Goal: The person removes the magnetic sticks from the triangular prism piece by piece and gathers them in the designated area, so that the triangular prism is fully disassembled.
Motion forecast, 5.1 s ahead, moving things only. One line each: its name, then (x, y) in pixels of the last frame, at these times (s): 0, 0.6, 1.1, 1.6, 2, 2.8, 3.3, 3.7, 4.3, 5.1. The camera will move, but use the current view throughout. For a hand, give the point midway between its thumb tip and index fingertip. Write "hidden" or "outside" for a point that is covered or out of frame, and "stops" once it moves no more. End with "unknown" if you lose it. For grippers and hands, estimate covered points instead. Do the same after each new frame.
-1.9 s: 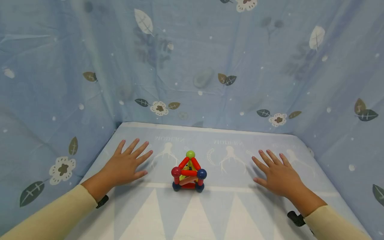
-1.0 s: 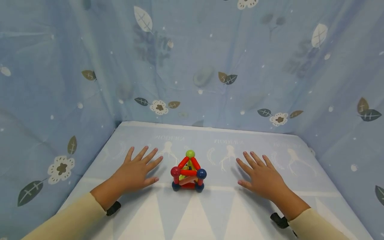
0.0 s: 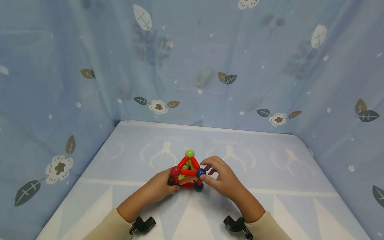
dark blue magnetic ball: (201, 173) (200, 175) (201, 175) (203, 176) (205, 175) (210, 169) (218, 162) (219, 157) stops
right hand: (198, 172) (193, 176) (193, 176) (195, 176) (196, 176) (202, 168) (211, 161) (214, 155) stops

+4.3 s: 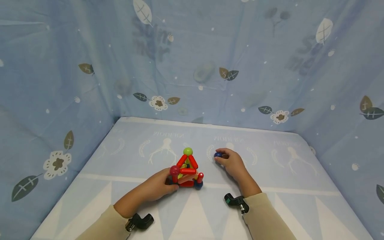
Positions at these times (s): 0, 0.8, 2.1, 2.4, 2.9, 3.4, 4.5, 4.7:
right hand: (214, 155) (214, 156) (213, 155) (203, 167) (198, 183) stops

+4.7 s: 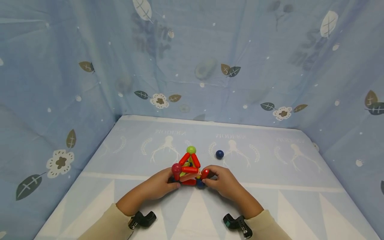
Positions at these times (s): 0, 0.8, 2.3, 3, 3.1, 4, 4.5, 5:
short red magnetic stick: (205, 174) (211, 170) (238, 151) (238, 155) stops
right hand: (200, 179) (208, 173) (239, 152) (239, 155) (239, 155) (240, 155) (229, 148) (198, 169)

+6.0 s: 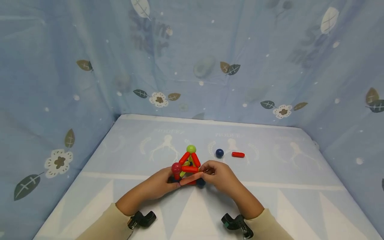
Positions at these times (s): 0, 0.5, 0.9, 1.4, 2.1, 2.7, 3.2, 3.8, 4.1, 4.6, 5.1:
long peach magnetic stick: (191, 179) (192, 179) (196, 177) (212, 168) (238, 156) (262, 152) (264, 156) stops
right hand: (198, 174) (199, 175) (202, 173) (219, 166) (244, 154) (268, 150) (272, 154) stops

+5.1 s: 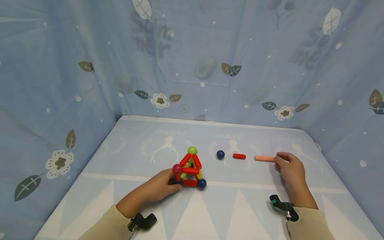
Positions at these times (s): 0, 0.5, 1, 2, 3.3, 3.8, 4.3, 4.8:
short red magnetic stick: (191, 171) (191, 171) (191, 171) (189, 173) (189, 177) (190, 178) (204, 169) (226, 162)
right hand: (275, 156) (233, 160) (202, 170) (191, 179) (190, 181) (192, 181) (205, 171) (229, 163)

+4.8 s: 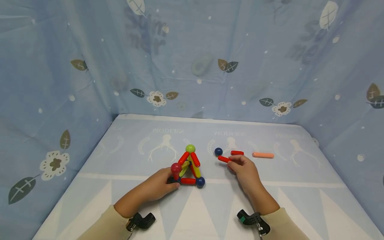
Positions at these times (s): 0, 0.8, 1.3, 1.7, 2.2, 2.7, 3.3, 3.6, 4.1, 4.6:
short red magnetic stick: (224, 159) (238, 159) stops
right hand: (227, 161) (241, 158) (241, 158) (242, 158) (242, 157) (228, 158) (199, 167) (194, 164) (195, 167) (200, 164)

